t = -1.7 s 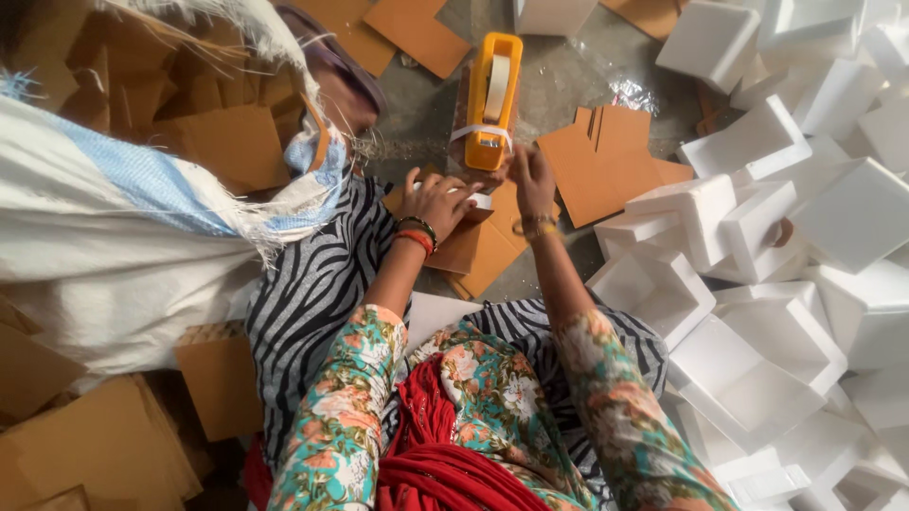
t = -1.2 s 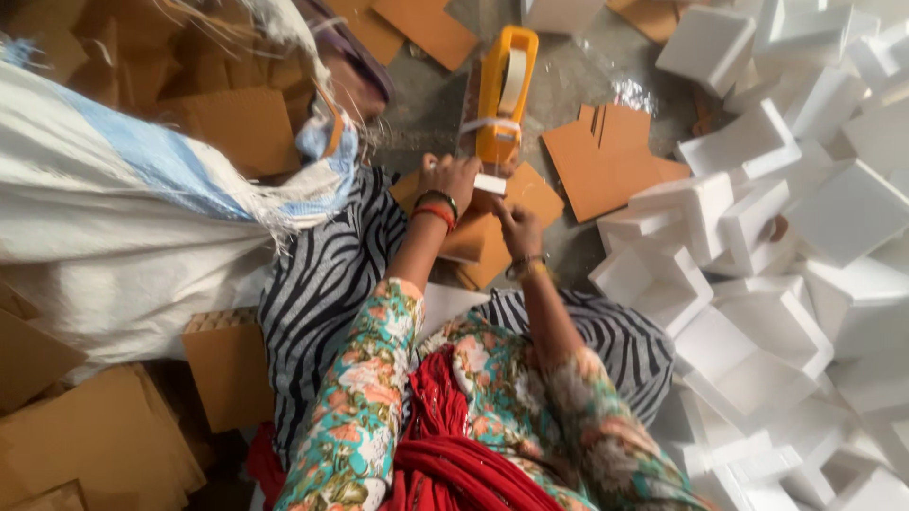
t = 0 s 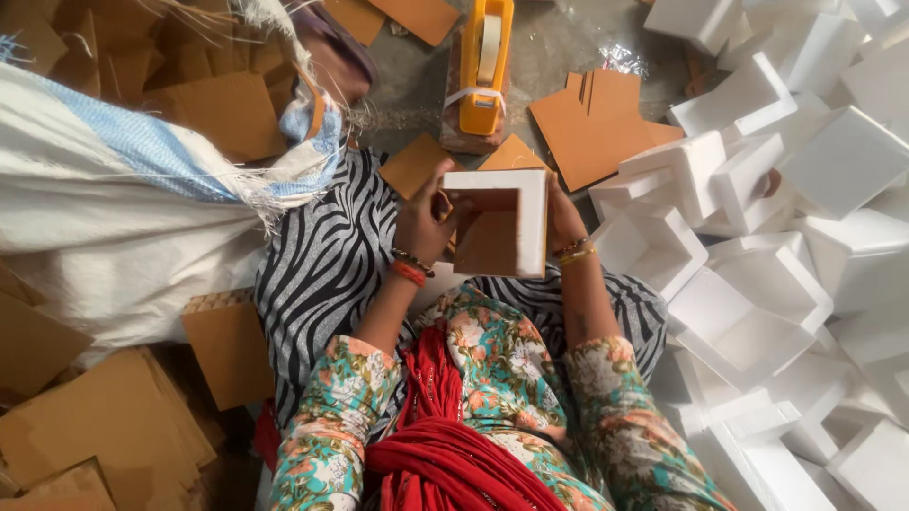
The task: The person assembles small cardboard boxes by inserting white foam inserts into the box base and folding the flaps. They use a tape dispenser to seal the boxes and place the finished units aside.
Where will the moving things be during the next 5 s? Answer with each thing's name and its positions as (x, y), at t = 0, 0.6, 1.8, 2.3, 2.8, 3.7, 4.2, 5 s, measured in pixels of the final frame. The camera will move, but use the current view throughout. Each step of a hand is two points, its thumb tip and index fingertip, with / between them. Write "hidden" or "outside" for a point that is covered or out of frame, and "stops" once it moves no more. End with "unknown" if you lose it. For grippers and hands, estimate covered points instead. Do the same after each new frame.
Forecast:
foam corner with cardboard cover: (494, 221) (486, 222) (503, 196) (542, 299) hidden hidden hidden hidden
white foam corner insert: (679, 173) (679, 173) (679, 173) (679, 173) (679, 173) (504, 169) (477, 210) (477, 216)
L-shaped orange cardboard liner: (589, 138) (589, 138) (589, 138) (589, 138) (589, 138) (589, 138) (589, 138) (575, 108)
left hand: (472, 205)/(447, 161) (459, 191)/(453, 175) (496, 206)/(487, 168) (488, 339)/(518, 292) (442, 233)/(445, 216) (414, 198)/(405, 175) (425, 171)/(397, 161) (450, 209)/(452, 169)
right hand: (553, 175)/(523, 171) (500, 100)/(503, 106) (518, 125)/(507, 127) (531, 238)/(521, 242) (792, 89)/(795, 55) (555, 186)/(556, 164) (515, 209)/(493, 181) (540, 153)/(563, 100)

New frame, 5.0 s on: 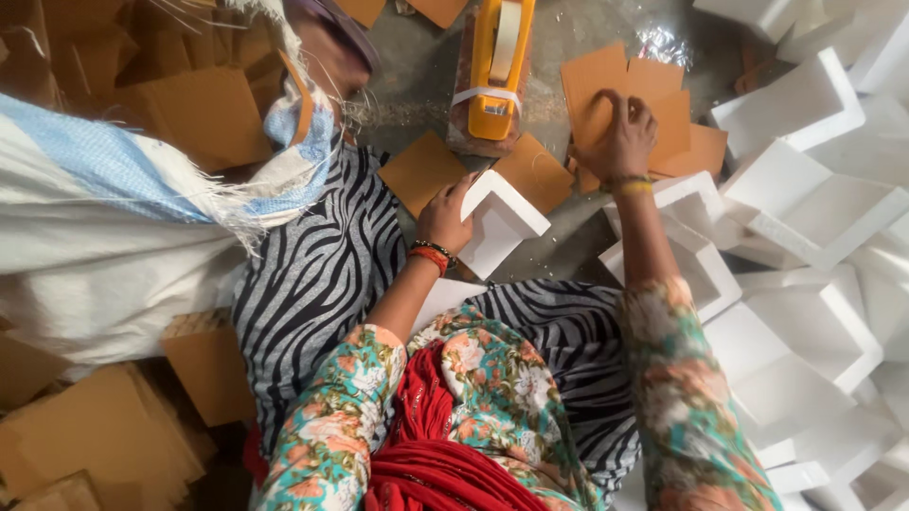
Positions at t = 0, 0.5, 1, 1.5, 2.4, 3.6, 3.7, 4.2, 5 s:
white foam corner insert: (497, 221) (465, 234) (470, 233) (486, 173) (483, 199) (483, 192) stops
L-shaped orange cardboard liner: (614, 111) (494, 207) (494, 191) (483, 223) (474, 235) (479, 224) (480, 226) (480, 234) (477, 233)
left hand: (468, 214)/(472, 171) (461, 191)/(453, 177) (462, 191)/(456, 184) (472, 190)/(475, 173) (458, 203)/(459, 168) (461, 195)/(460, 162) (462, 194)/(460, 162) (460, 203)/(466, 163) (461, 200)/(468, 159)
right hand: (571, 153)/(601, 95) (502, 278)/(487, 213) (508, 238)/(474, 202) (495, 272)/(479, 235) outside (700, 494)/outside (705, 479)/outside (585, 146)/(568, 138) (540, 173)/(555, 167)

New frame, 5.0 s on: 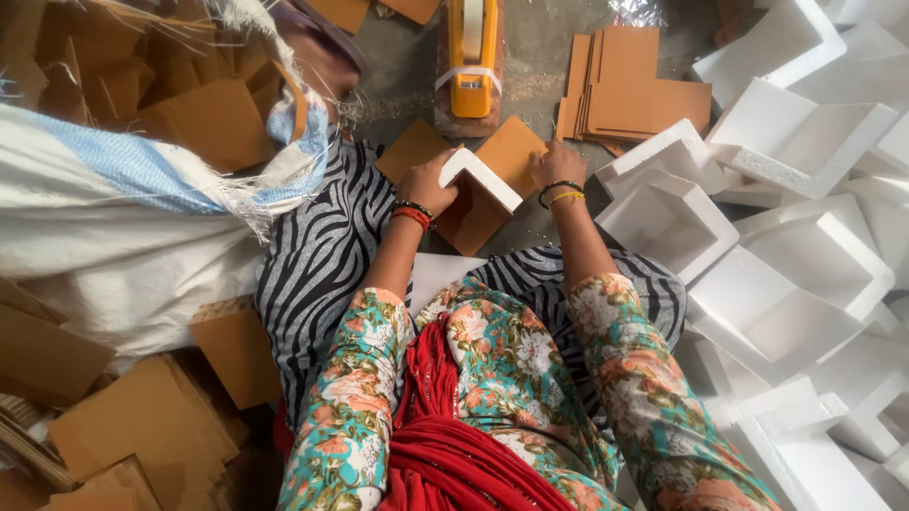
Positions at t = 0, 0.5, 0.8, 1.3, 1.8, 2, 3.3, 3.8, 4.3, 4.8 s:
white foam corner insert: (477, 177) (479, 181) (475, 165) (458, 150) (464, 146) (468, 148) (466, 150) (491, 195) (453, 142) (468, 159)
L-shaped orange cardboard liner: (470, 217) (471, 222) (479, 209) (459, 196) (461, 195) (464, 200) (468, 198) (478, 222) (458, 182) (460, 205)
L-shaped tan cardboard cover: (510, 155) (509, 161) (507, 163) (460, 160) (456, 164) (459, 166) (456, 168) (471, 178) (424, 144) (459, 173)
left hand: (452, 187)/(455, 147) (452, 190)/(457, 151) (453, 183)/(444, 144) (460, 151)/(446, 134) (465, 153)/(453, 136) (468, 150)/(455, 134) (441, 161)/(454, 132) (455, 206)/(471, 188) (393, 173)/(403, 159) (465, 166)/(467, 141)
right hand: (531, 156)/(546, 149) (529, 151)/(534, 164) (511, 147)/(509, 159) (504, 78)/(501, 83) (501, 137)/(507, 147) (517, 59)/(517, 66) (480, 106)/(476, 110) (517, 164)/(515, 153) (489, 155)/(493, 121) (502, 91)/(500, 84)

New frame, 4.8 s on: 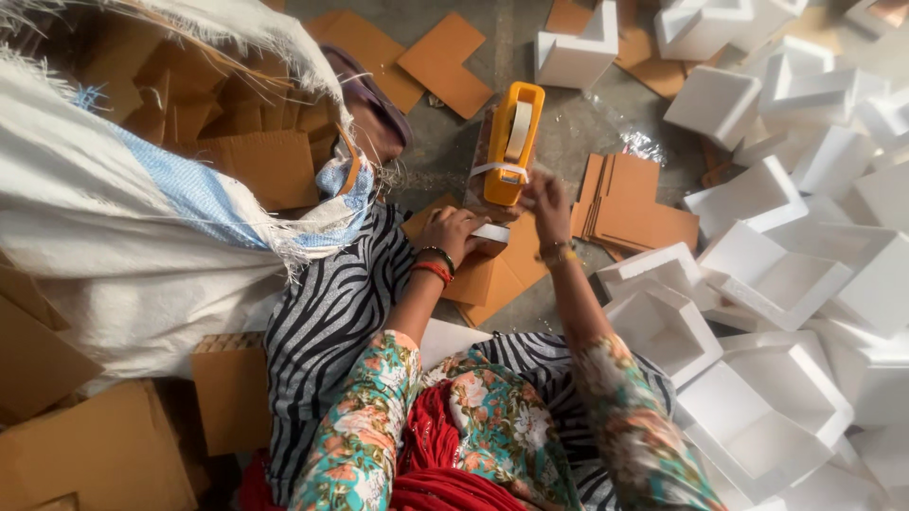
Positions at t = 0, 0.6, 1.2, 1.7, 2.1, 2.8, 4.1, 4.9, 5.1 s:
white foam corner insert: (486, 236) (488, 236) (495, 239) (477, 203) (487, 220) (486, 223) (508, 268) (470, 243) (466, 247)
L-shaped orange cardboard liner: (472, 275) (471, 275) (477, 274) (479, 235) (482, 263) (481, 268) (497, 291) hidden hidden
L-shaped tan cardboard cover: (486, 248) (486, 247) (490, 249) (463, 186) (490, 208) (492, 236) (514, 246) (497, 269) (498, 265)
left hand: (482, 241)/(487, 219) (472, 235)/(489, 218) (483, 233)/(500, 225) (460, 224)/(448, 207) (481, 224)/(481, 206) (481, 231)/(488, 209) (482, 266)/(504, 255) (492, 260)/(472, 208) (483, 237)/(465, 212)
right hand: (526, 183)/(523, 177) (489, 254)/(502, 264) (507, 224)/(500, 223) (508, 235)/(513, 230) (508, 237)/(512, 214) (514, 148)/(524, 162) (553, 234)/(542, 228) (539, 233)/(545, 212) (561, 185)/(573, 170)

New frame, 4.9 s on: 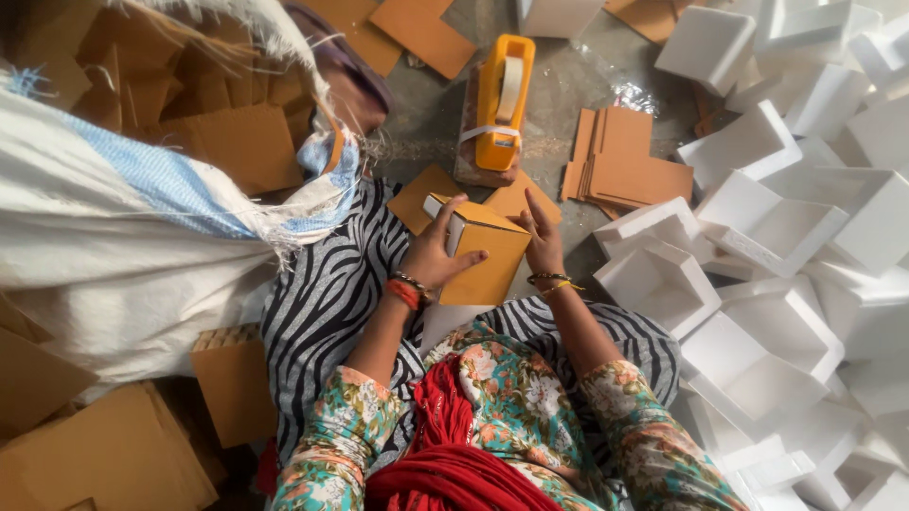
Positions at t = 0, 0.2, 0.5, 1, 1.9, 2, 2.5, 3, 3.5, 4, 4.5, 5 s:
white foam corner insert: (454, 230) (450, 235) (460, 229) (476, 223) (515, 277) (516, 302) hidden hidden hidden hidden hidden hidden
L-shaped tan cardboard cover: (483, 255) (484, 252) (496, 248) (499, 249) (525, 319) (537, 340) hidden hidden hidden hidden hidden hidden
white foam corner insert: (650, 227) (650, 227) (650, 227) (650, 227) (650, 227) (650, 227) (650, 227) (658, 198) (478, 248) (469, 256) (476, 253) (467, 258)
left hand: (477, 247)/(453, 194) (467, 224)/(447, 198) (472, 219)/(464, 201) (493, 219)/(482, 197) (517, 344)/(531, 287) (508, 378)/(527, 312) (463, 281)/(465, 263) (456, 281)/(457, 266) (424, 240)/(408, 215) (418, 224)/(400, 196) (471, 262)/(449, 221) (469, 256)/(458, 221)
right hand: (524, 215)/(529, 193) (545, 165)/(556, 149) (508, 161)/(507, 160) (496, 223)/(514, 200) (534, 255)/(537, 219) (537, 266)/(524, 251) (810, 134)/(825, 117) (697, 206)/(722, 196) (507, 234)/(526, 221) (488, 242)/(500, 216) (486, 240)/(498, 216) (480, 248)/(490, 221)

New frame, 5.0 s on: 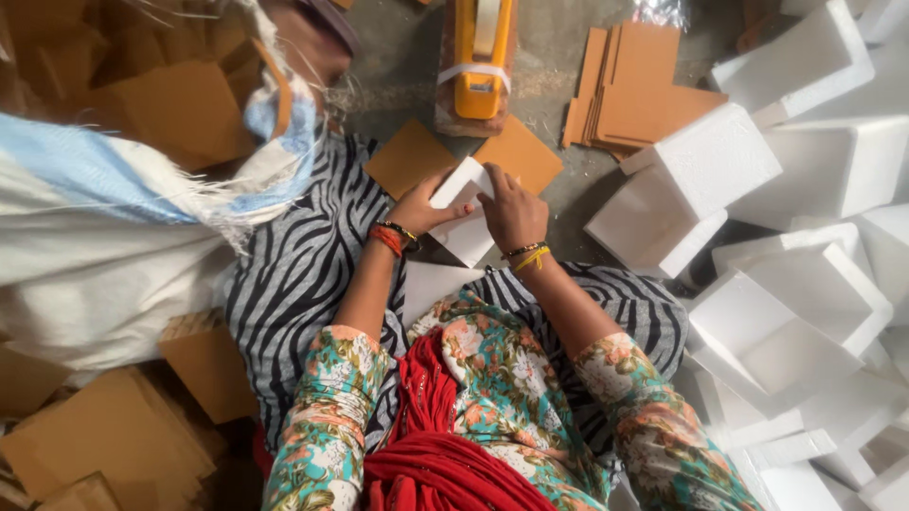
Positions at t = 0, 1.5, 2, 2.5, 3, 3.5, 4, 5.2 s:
white foam corner insert: (466, 207) (484, 166) (481, 162) (488, 172) (497, 178) (501, 182) (501, 182) (492, 184)
L-shaped orange cardboard liner: (649, 91) (474, 219) (480, 211) (489, 237) (485, 214) (484, 224) stops
white foam corner piece: (713, 159) (713, 159) (713, 159) (713, 159) (713, 159) (713, 159) (605, 112) (586, 87)
left hand: (467, 206)/(457, 166) (453, 200)/(454, 175) (452, 197)/(451, 178) (472, 185)/(478, 161) (474, 162)/(476, 144) (470, 176)/(482, 150) (466, 176)/(480, 153) (459, 181)/(475, 158)
right hand: (479, 196)/(488, 165) (495, 286)/(471, 208) (499, 238)/(464, 207) (499, 265)/(471, 243) (488, 231)/(474, 206) (499, 245)/(479, 232) (566, 160)/(573, 137) (534, 196)/(534, 193)

